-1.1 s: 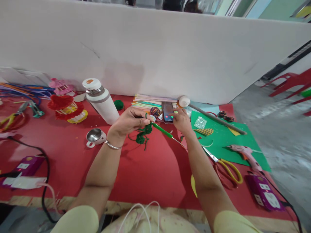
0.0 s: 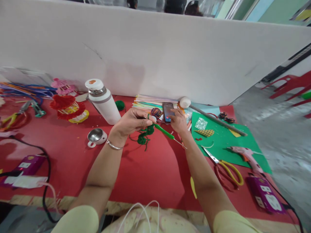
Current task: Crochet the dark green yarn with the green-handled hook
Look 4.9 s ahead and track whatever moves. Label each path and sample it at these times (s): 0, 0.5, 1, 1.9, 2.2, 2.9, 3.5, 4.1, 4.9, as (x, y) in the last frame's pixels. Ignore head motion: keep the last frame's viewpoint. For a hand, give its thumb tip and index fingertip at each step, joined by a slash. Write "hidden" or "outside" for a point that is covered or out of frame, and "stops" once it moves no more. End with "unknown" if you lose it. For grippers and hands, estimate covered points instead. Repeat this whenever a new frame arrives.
green-handled crochet hook: (165, 131) (165, 132) (165, 132) (166, 133) (166, 132) (166, 131) (164, 112) (177, 116) (178, 119)
dark green crocheted yarn piece: (145, 134) (145, 135) (146, 134) (146, 135) (146, 135) (146, 134) (150, 123) (162, 120) (159, 117)
left hand: (153, 123)/(152, 123) (153, 123)/(155, 122) (154, 124)/(153, 124) (154, 123)/(156, 123) (155, 123)/(155, 123) (154, 122)/(156, 122) (154, 109)/(152, 111) (161, 120)/(160, 105) (160, 116)/(159, 108)
right hand: (173, 119)/(167, 117) (172, 119)/(167, 117) (175, 118)/(169, 115) (169, 118)/(166, 115) (177, 112)/(175, 106) (163, 118)/(175, 107) (160, 125)/(156, 109) (174, 104)/(165, 115) (178, 109)/(167, 114)

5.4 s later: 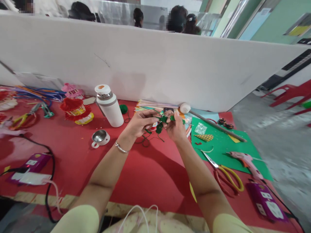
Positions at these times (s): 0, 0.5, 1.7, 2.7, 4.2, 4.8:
green-handled crochet hook: (177, 120) (175, 121) (168, 132) (170, 130) (178, 126) (174, 126)
dark green crocheted yarn piece: (161, 124) (161, 127) (158, 118) (157, 122) (163, 125) (160, 126)
left hand: (160, 120)/(161, 112) (160, 123)/(162, 114) (158, 116)/(156, 115) (158, 123)/(159, 119) (163, 120)/(159, 106) (165, 116)/(156, 102)
right hand: (176, 109)/(168, 117) (171, 112)/(168, 122) (160, 124)/(158, 126) (160, 129)/(159, 127) (172, 119)/(164, 125) (175, 119)/(164, 122)

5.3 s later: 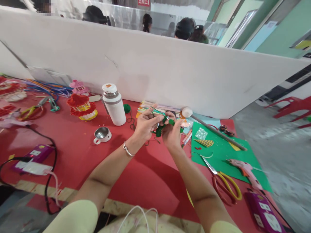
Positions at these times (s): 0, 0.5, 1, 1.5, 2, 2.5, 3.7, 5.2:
green-handled crochet hook: (176, 126) (177, 128) (177, 130) (180, 133) (181, 132) (176, 125) (177, 128) (176, 129)
dark green crocheted yarn piece: (160, 127) (156, 130) (154, 131) (150, 132) (150, 133) (156, 128) (159, 131) (152, 133)
left hand: (166, 116)/(159, 103) (161, 119)/(161, 109) (158, 120)/(161, 110) (156, 123)/(162, 114) (155, 124)/(164, 117) (162, 120)/(163, 111) (160, 120)/(161, 116) (160, 125)/(162, 121)
right hand: (183, 117)/(167, 119) (176, 127)/(163, 126) (173, 132)/(165, 126) (170, 127)/(165, 130) (172, 127)/(167, 132) (173, 117)/(164, 122) (175, 127)/(165, 126) (170, 123)/(163, 131)

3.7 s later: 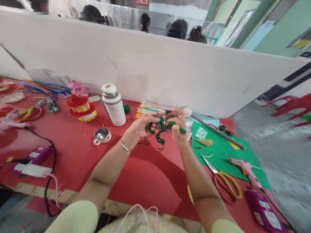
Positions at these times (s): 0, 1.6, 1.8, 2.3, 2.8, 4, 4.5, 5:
dark green crocheted yarn piece: (160, 131) (153, 133) (158, 127) (157, 127) (158, 127) (162, 128) (158, 143) (157, 138)
left hand: (160, 120)/(162, 116) (160, 125)/(163, 121) (166, 122)/(165, 118) (165, 120)/(165, 115) (163, 119)/(164, 113) (166, 124)/(167, 116) (162, 134)/(168, 128) (160, 130)/(164, 126)
right hand: (176, 127)/(166, 126) (171, 123)/(164, 131) (175, 117)/(166, 124) (174, 118)/(165, 124) (170, 117)/(163, 125) (177, 114)/(169, 124) (170, 125)/(169, 133) (170, 122)/(168, 131)

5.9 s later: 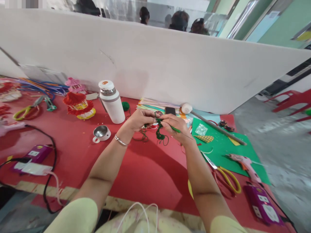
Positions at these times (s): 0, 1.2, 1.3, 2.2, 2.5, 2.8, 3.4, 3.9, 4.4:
green-handled crochet hook: (173, 128) (178, 124) (179, 124) (177, 123) (177, 120) (177, 122) (177, 121) (177, 121) (173, 126)
dark green crocheted yarn piece: (159, 130) (156, 128) (156, 127) (159, 119) (159, 119) (158, 120) (158, 121) (157, 125) (156, 119)
left hand: (157, 122)/(159, 118) (162, 114)/(164, 110) unknown
right hand: (163, 124)/(159, 126) (173, 116)/(164, 122) (174, 116)/(164, 121) (172, 112)/(163, 119) (172, 110)/(163, 118) (173, 111)/(163, 119) (175, 111)/(165, 117) (172, 112)/(164, 116) (172, 117)/(162, 121)

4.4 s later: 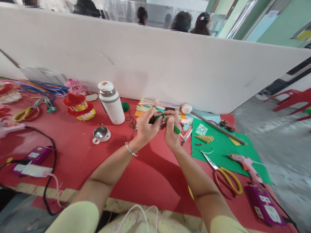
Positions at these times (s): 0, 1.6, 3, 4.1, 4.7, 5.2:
green-handled crochet hook: (173, 126) (178, 122) (177, 127) (176, 123) (175, 124) (177, 122)
dark green crocheted yarn piece: (156, 120) (159, 128) (158, 127) (157, 127) (161, 118) (160, 121)
left hand: (163, 118)/(156, 100) (163, 119)/(164, 106) (162, 118)/(163, 108) (162, 119)/(163, 110) (163, 118)/(161, 108) (164, 118)/(164, 109)
right hand: (172, 117)/(162, 121) (174, 114)/(164, 120) (173, 125)/(164, 124) (170, 117)/(163, 122) (170, 116)/(164, 122) (178, 116)/(166, 119)

